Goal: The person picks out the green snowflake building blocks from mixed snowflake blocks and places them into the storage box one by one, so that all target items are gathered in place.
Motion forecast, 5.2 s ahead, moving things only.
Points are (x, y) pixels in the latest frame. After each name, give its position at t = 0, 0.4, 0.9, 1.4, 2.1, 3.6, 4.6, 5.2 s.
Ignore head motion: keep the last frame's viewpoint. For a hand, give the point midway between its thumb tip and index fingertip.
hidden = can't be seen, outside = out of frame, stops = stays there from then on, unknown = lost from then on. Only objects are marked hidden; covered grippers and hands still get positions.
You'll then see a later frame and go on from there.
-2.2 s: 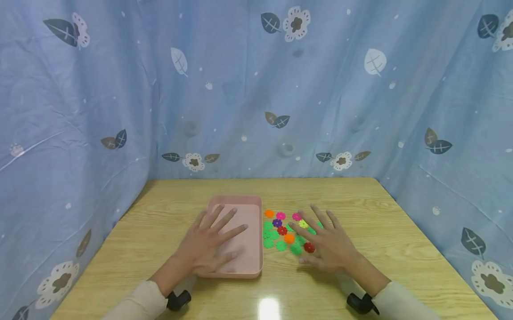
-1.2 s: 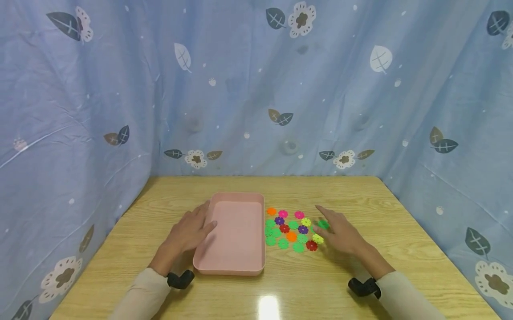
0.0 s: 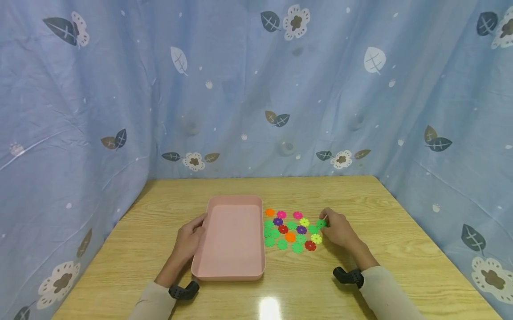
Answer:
green snowflake block: (320, 223) (312, 217) (285, 208) (256, 207) (230, 214) (213, 223) stops
right hand: (324, 224) (315, 216) (285, 207) (256, 205) (231, 212) (218, 220) stops

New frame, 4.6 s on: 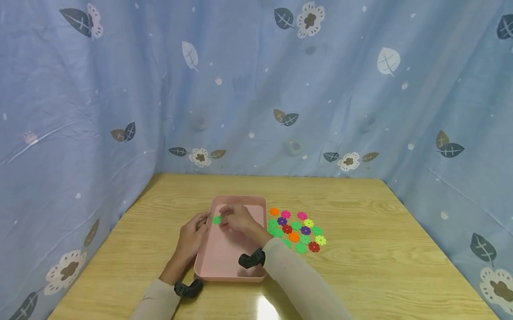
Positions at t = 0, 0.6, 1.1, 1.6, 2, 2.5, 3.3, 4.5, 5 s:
right hand: (220, 218) (219, 219) (237, 207) (273, 203) (293, 208) (309, 210) (319, 221) (316, 231) (316, 226)

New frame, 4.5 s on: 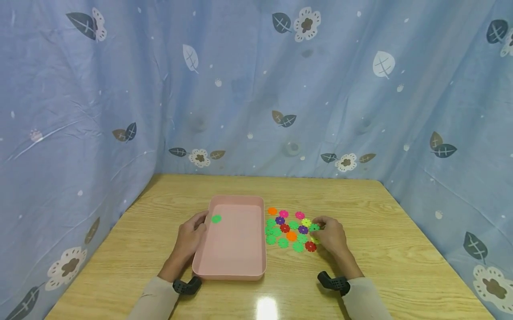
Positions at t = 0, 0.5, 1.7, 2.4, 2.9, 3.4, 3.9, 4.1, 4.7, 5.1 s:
green snowflake block: (314, 228) (313, 224) (263, 197) (240, 204) (230, 210) (228, 217) stops
right hand: (314, 230) (314, 226) (263, 197) (243, 202) (231, 208) (230, 215) stops

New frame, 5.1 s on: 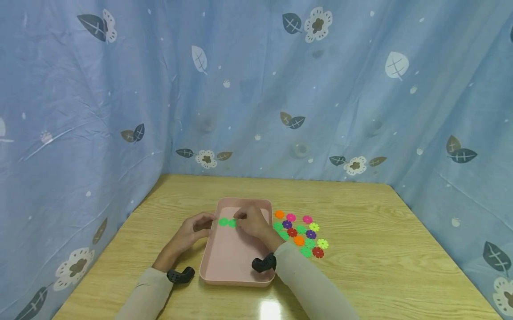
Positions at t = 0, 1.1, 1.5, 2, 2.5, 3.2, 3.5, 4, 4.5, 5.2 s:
green snowflake block: (301, 230) (301, 230) (301, 230) (301, 230) (301, 230) (301, 230) (300, 230) (299, 229) (298, 225) (282, 212)
right hand: (235, 221) (243, 208) (258, 200) (276, 206) (289, 214) (300, 228) (302, 232) (303, 232) (300, 224) (284, 212)

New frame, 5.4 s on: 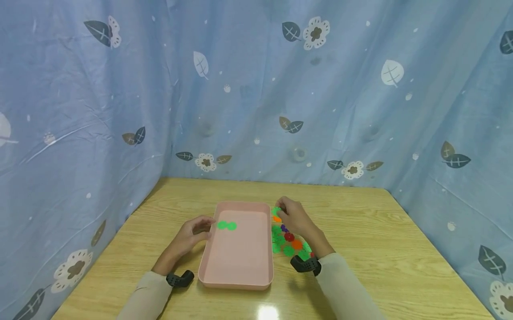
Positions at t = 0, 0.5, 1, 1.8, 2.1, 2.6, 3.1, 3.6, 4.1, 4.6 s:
green snowflake block: (276, 212) (262, 210) (251, 213) (241, 225) stops
right hand: (278, 211) (262, 209) (251, 213) (243, 225) (242, 227) (243, 227) (243, 226) (244, 225) (245, 219) (248, 216)

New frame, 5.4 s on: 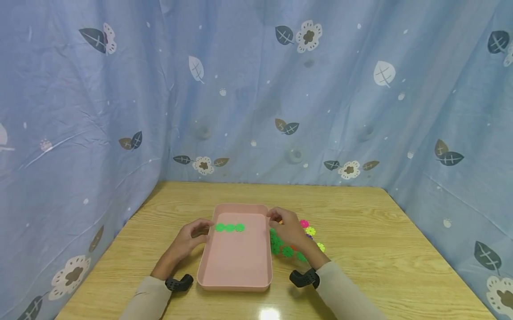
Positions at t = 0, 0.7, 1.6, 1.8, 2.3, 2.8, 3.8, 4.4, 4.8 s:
green snowflake block: hidden hidden (305, 247) (306, 247) (306, 244) (297, 235) (262, 221) (250, 225) (250, 227)
right hand: (269, 220) (294, 235) (306, 249) (307, 250) (307, 245) (297, 234) (261, 219) (252, 222) (253, 223)

